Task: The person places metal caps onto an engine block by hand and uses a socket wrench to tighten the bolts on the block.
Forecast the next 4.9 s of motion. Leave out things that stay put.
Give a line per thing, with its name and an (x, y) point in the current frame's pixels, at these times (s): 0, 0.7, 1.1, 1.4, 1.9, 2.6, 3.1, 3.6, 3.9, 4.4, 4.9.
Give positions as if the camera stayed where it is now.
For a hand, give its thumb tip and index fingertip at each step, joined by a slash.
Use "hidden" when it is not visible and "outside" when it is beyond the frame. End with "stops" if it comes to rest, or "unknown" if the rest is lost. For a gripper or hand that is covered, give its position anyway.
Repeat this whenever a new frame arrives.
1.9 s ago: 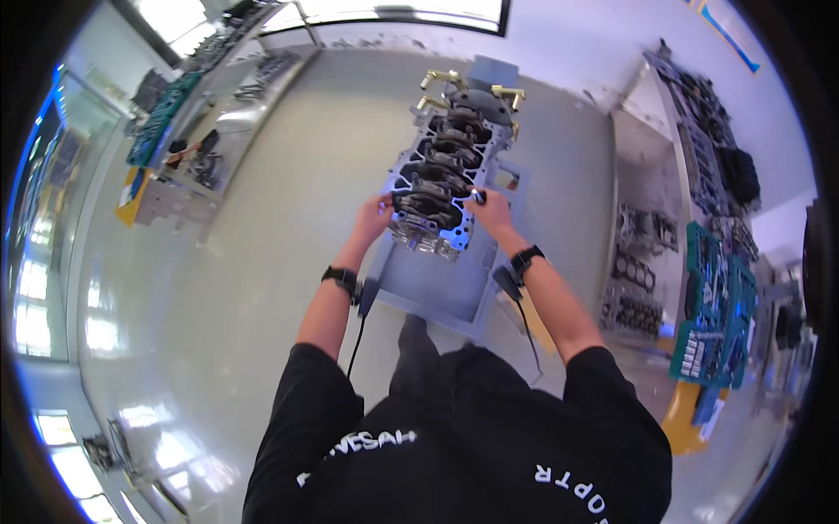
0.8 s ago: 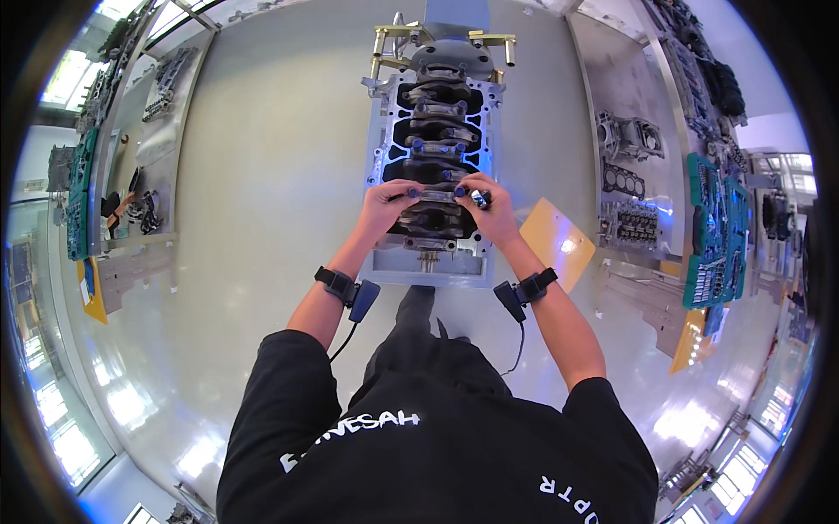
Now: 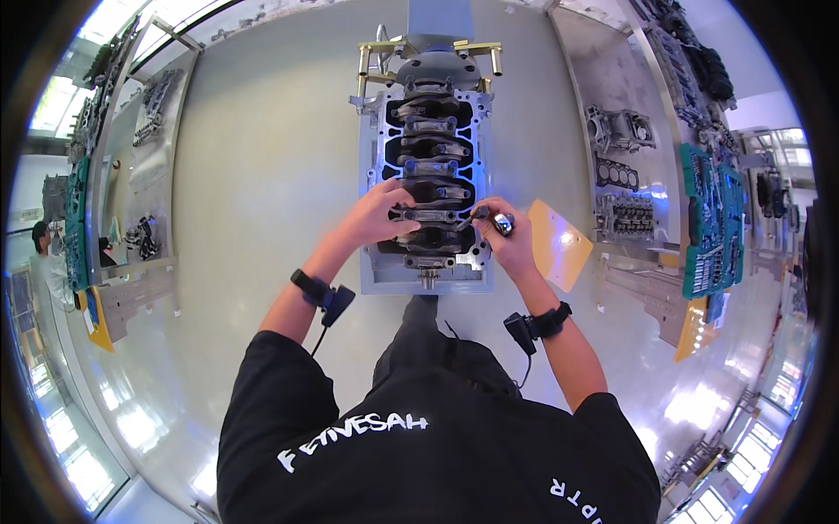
ratchet socket wrench: (503, 225) (550, 297) (554, 323) (546, 331) (530, 331) (533, 339) (531, 337) (533, 339) (528, 337) (519, 338) (542, 335)
long black bolt: (472, 217) (524, 290) (530, 312) (522, 318) (501, 322) (505, 332) (504, 330) (506, 331) (502, 331) (495, 334) (531, 329)
left hand: (415, 219)/(413, 210) (408, 204)/(401, 197) (408, 205)/(401, 195) (406, 207)/(404, 197) (413, 209)/(402, 198) (412, 206)/(407, 193) (409, 200)/(403, 194) (398, 203)/(413, 195) (404, 203)/(403, 193) (397, 206)/(403, 187) (400, 192)/(380, 181)
right hand: (475, 219)/(476, 211) (529, 287)/(532, 280) (540, 312)/(543, 306) (531, 318)/(535, 311) (513, 323)/(515, 316) (515, 330)/(518, 323) (513, 330)/(516, 322) (515, 331)/(519, 323) (511, 330)/(514, 322) (510, 328)/(515, 319) (528, 334)/(537, 323)

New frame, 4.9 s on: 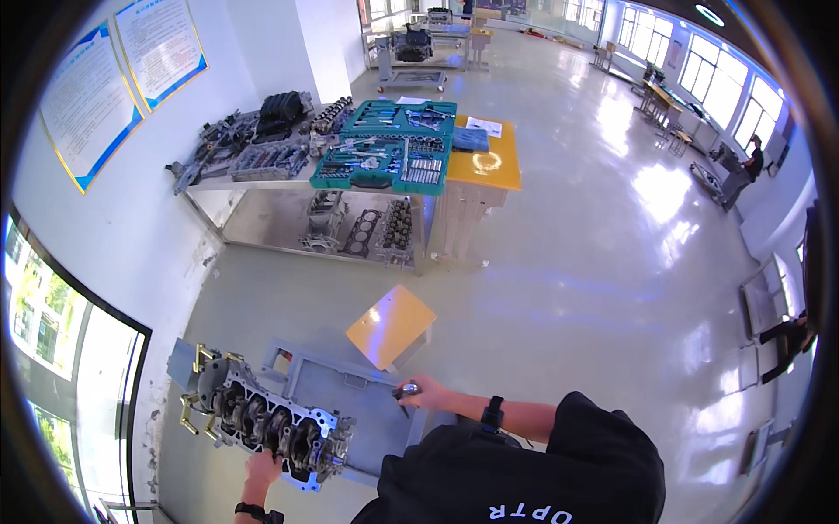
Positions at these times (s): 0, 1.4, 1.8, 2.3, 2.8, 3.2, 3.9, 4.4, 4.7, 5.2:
ratchet socket wrench: (410, 389) (415, 383) (418, 382) (431, 377) (429, 379) (426, 379) (454, 345) (506, 260) (496, 231) (499, 184)
long black bolt: (400, 400) (403, 395) (407, 394) (416, 397) (415, 399) (412, 400) (436, 359) (489, 272) (484, 242) (490, 192)
long black bolt: hidden hidden hidden hidden hidden hidden (386, 363) (480, 271) (478, 242) (485, 192)
left hand: (280, 455)/(272, 462) (281, 456)/(274, 464) (280, 455)/(275, 465) (282, 450)/(278, 462) (283, 453)/(280, 463) (277, 455)/(279, 468) (379, 354)/(379, 349) (479, 260)/(481, 260) (477, 234)/(479, 235) (484, 188)/(485, 191)
right hand: (402, 404)/(397, 393) (403, 395)/(399, 387) (407, 392)/(402, 384) (416, 388)/(412, 380) (416, 391)/(412, 385) (413, 392)/(409, 385) (438, 349)/(436, 341) (490, 263)/(491, 262) (484, 235)/(486, 235) (491, 188)/(492, 189)

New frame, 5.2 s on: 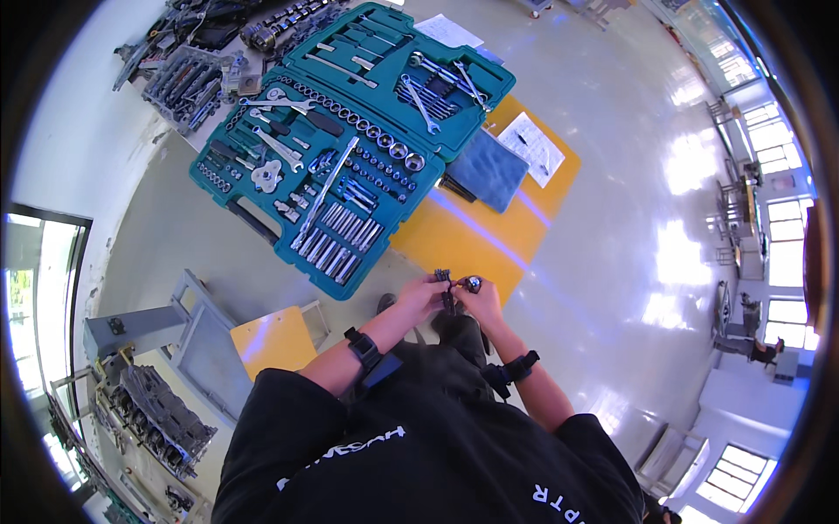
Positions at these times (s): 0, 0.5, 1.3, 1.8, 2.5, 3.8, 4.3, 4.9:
ratchet socket wrench: (473, 286) (494, 227) (502, 221) (506, 218) (507, 223) (461, 221) (434, 189) (442, 201)
long black bolt: (450, 293) (482, 225) (474, 217) (471, 212) (470, 217) (434, 196) (430, 193) (437, 199)
long black bolt: (442, 288) (475, 221) (479, 214) (481, 213) (478, 216) (439, 202) stops
pair of long black bolts: (458, 189) (458, 189) (458, 189) (458, 189) (439, 197) (431, 214) stops
left hand: (445, 282)/(448, 278) (476, 226)/(473, 224) (470, 226)/(464, 223) (465, 221)/(457, 220) (448, 203)/(437, 217) (421, 309)/(418, 314) (462, 427)/(465, 424) (468, 420)/(470, 416)
right hand: (454, 289)/(459, 286) (489, 229)/(489, 222) (477, 225)/(480, 217) (480, 218)/(482, 213) (475, 233)/(481, 219) (457, 229)/(460, 217) (430, 200)/(440, 185) (435, 210)/(441, 194)

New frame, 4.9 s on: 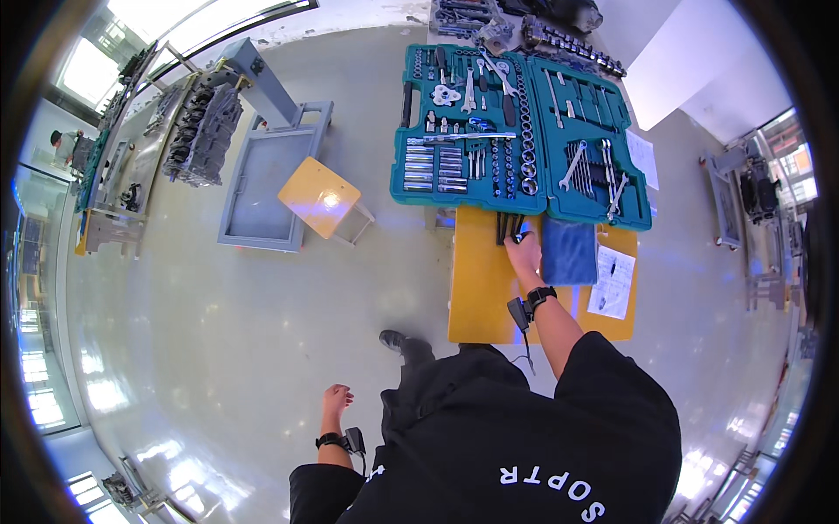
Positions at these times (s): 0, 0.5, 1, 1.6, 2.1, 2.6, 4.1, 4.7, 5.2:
ratchet socket wrench: (519, 238) (507, 259) (411, 253) (300, 213) (230, 135) (202, 123) (314, 306) (489, 304) (512, 300)
long black bolt: hidden hidden hidden hidden hidden (193, 128) (308, 289) (491, 290) (488, 280)
long black bolt: hidden hidden hidden hidden hidden (200, 125) (303, 292) (496, 291) (499, 274)
left hand: (345, 387)/(349, 388) (324, 388)/(329, 388) (291, 381)/(297, 381) (206, 323)/(211, 323) (163, 191)/(165, 189) (189, 128)/(189, 123) (307, 286)/(317, 290) (493, 292)/(495, 296) (492, 275)/(487, 280)
right hand: (510, 237)/(524, 235) (500, 259)/(512, 259) (402, 257)/(414, 253) (291, 214)/(301, 214) (222, 142)/(230, 140) (199, 124)/(204, 119) (304, 295)/(314, 297) (480, 297)/(483, 304) (488, 285)/(498, 289)

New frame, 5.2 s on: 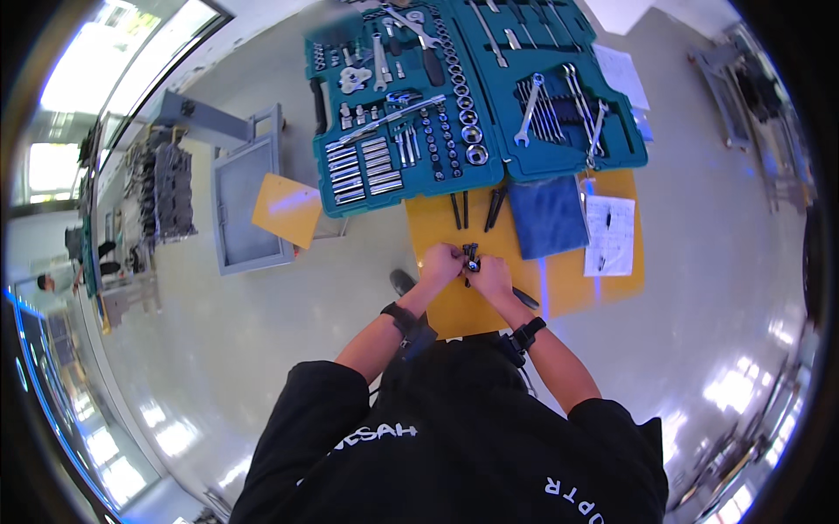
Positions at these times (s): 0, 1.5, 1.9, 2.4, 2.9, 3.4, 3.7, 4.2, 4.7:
ratchet socket wrench: (496, 279) (494, 268) (486, 249) stops
left hand: (466, 257)/(462, 264) (454, 265)/(452, 268) (424, 285)/(422, 288) (340, 351)/(343, 351) (348, 363)/(352, 363) stops
right hand: (464, 270)/(477, 270) (469, 263)/(476, 253) (474, 255)/(483, 248) (471, 249)/(483, 241) stops

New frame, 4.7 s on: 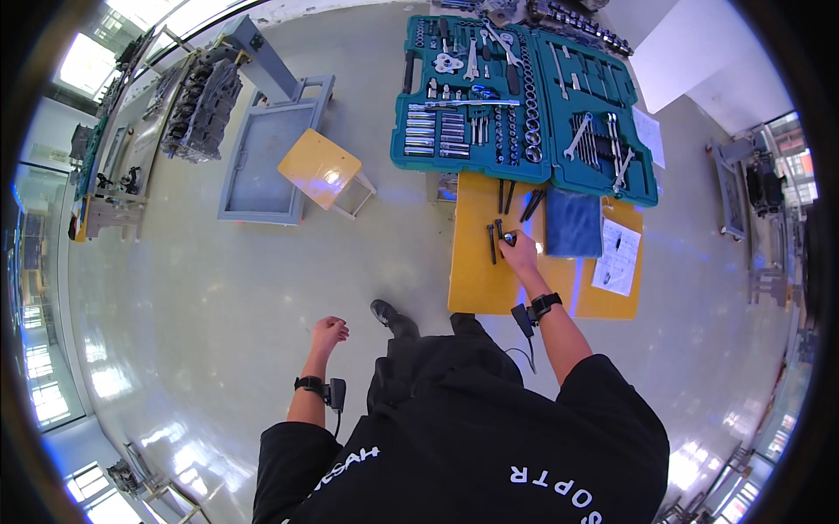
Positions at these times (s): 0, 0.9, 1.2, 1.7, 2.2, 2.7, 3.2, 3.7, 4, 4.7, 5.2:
ratchet socket wrench: (510, 240) (360, 167) (270, 160) (213, 92) (212, 73) (199, 71) (218, 77) (217, 74) (210, 68) (167, 116) (184, 192)
long black bolt: hidden hidden hidden hidden (188, 88) (188, 79) (165, 101) (159, 143) (157, 152) (162, 139) (173, 199)
long black bolt: hidden hidden hidden hidden (208, 77) (196, 74) hidden hidden hidden (160, 133) (176, 195)
left hand: (341, 321)/(345, 322) (265, 299)/(271, 297) (227, 268)/(232, 267) (158, 180)/(161, 179) (188, 91)/(191, 85) (188, 81)/(191, 77) (165, 102)/(168, 99) (157, 143)/(160, 140) (157, 150)/(160, 147) (162, 137)/(165, 136) (176, 192)/(186, 194)
right hand: (502, 240)/(509, 237) (346, 170)/(356, 161) (265, 152)/(269, 146) (204, 99)/(211, 96) (206, 78)/(213, 69) (194, 75)/(198, 71) (206, 80)/(210, 76) (203, 79)/(209, 74) (205, 75)/(211, 70) (164, 121)/(167, 118) (179, 192)/(187, 185)

